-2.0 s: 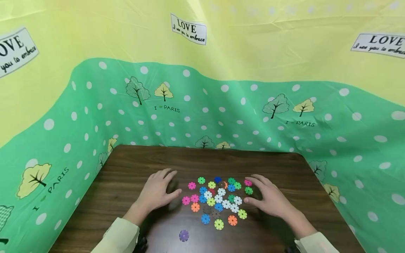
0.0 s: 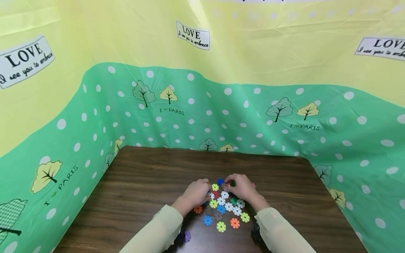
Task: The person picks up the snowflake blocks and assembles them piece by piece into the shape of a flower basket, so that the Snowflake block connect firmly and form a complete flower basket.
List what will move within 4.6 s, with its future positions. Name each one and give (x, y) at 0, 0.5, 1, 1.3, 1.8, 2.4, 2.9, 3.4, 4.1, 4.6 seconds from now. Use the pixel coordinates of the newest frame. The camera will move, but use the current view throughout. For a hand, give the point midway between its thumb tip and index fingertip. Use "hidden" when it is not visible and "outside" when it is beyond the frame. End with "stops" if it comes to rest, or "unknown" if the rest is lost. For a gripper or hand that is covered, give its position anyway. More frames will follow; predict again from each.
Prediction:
white snowflake block: (211, 195) (211, 193) (209, 183) (210, 180) (211, 180) (213, 183) (210, 179) (205, 174) stops
brown snowflake block: (225, 186) (226, 185) (223, 180) (223, 178) (218, 179) (216, 180) (212, 177) (206, 172) hidden hidden
dark blue snowflake block: (221, 182) (221, 182) (221, 182) (221, 182) (221, 182) (221, 182) (221, 182) (219, 181) (222, 181) (223, 174)
left hand: (217, 197) (217, 191) (215, 183) (215, 181) (216, 181) (218, 185) (217, 181) (212, 175) stops
right hand: (230, 187) (233, 185) (232, 181) (230, 178) (227, 180) (225, 182) (229, 178) (227, 179) (228, 181) (229, 174)

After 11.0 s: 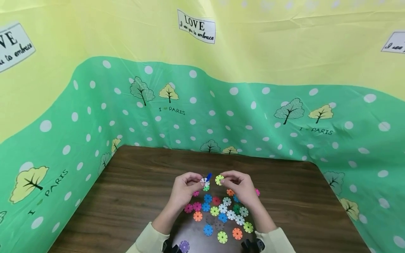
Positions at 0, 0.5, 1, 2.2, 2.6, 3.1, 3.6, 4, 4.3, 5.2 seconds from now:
white snowflake block: (205, 181) (208, 184) (211, 187) (209, 187) (210, 189) (200, 181) (199, 179) (199, 180) (200, 180) (206, 186)
dark blue snowflake block: (209, 176) (211, 180) (213, 183) (211, 182) (211, 182) (199, 174) (197, 172) (197, 172) (197, 173) (204, 179)
yellow snowflake block: (220, 180) (219, 184) (218, 187) (217, 185) (217, 186) (205, 177) (202, 175) (203, 174) (203, 174) (210, 179)
light green snowflake block: (206, 188) (206, 188) (206, 188) (206, 188) (206, 188) (206, 188) (204, 186) (206, 185) (210, 180) (213, 185)
right hand: (227, 179) (227, 183) (225, 185) (224, 187) (222, 187) (216, 182) (210, 186) (213, 186) (217, 179) (223, 186)

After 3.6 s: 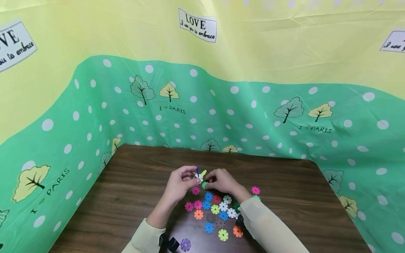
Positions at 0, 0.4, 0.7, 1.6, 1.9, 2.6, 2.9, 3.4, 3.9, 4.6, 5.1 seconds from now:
white snowflake block: (199, 178) (200, 178) (200, 179) (207, 184) (208, 185) (211, 191) (211, 189) (206, 182) (206, 182) (206, 181) (210, 184)
dark blue snowflake block: (198, 171) (198, 171) (198, 171) (205, 177) (205, 178) (206, 184) (205, 184) (199, 178) (199, 178) (199, 178) (202, 180)
yellow snowflake block: (203, 174) (204, 173) (204, 173) (211, 178) (211, 179) (212, 182) (210, 181) (204, 175) (204, 174) (203, 173) (207, 177)
light green snowflake block: (205, 185) (207, 183) (210, 178) (214, 183) (214, 184) (216, 186) (216, 183) (210, 176) (209, 176) (208, 173) (212, 177)
orange snowflake block: (231, 190) (231, 190) (231, 190) (231, 190) (231, 190) (231, 190) (231, 190) (231, 190) (231, 188) (224, 176) (217, 180)
left hand: (205, 176) (205, 176) (206, 176) (213, 180) (214, 181) (215, 186) (216, 187) (210, 181) (210, 180) (210, 179) (213, 182)
right hand: (211, 184) (213, 184) (218, 178) (223, 185) (222, 186) (223, 187) (226, 183) (238, 185) (238, 189) (231, 176) (225, 182)

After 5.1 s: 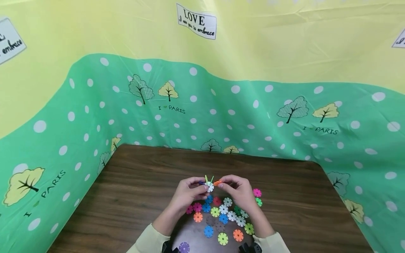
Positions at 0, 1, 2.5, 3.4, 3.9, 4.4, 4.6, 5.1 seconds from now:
light green snowflake block: (212, 179) (212, 181) (203, 177) (204, 178) (204, 177) (206, 178) stops
orange snowflake block: (217, 183) (217, 187) (210, 177) (210, 178) (210, 177) (213, 178) stops
dark green snowflake block: hidden hidden (238, 186) (237, 185) (222, 179) (218, 183) (218, 183) (217, 186)
right hand: (226, 184) (223, 189) (248, 186) (245, 185) (231, 181) (228, 184) (228, 184) (225, 187)

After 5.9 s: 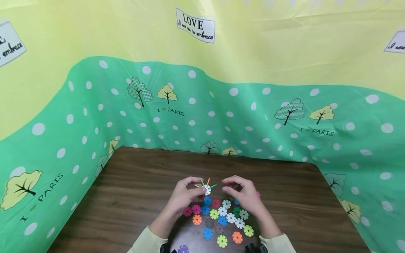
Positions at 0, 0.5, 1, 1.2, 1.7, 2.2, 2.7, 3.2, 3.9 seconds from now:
dark green snowflake block: (213, 186) (209, 182) (209, 182) (209, 182) (211, 183) (210, 180) (213, 183) (213, 186) (207, 180)
pink snowflake block: (258, 194) (258, 194) (254, 194) (255, 193) (245, 186) (223, 185) (217, 189) (217, 192) (212, 185)
right hand: (230, 186) (258, 188) (263, 196) (264, 195) (252, 186) (232, 186) (226, 190) (223, 194) (219, 187)

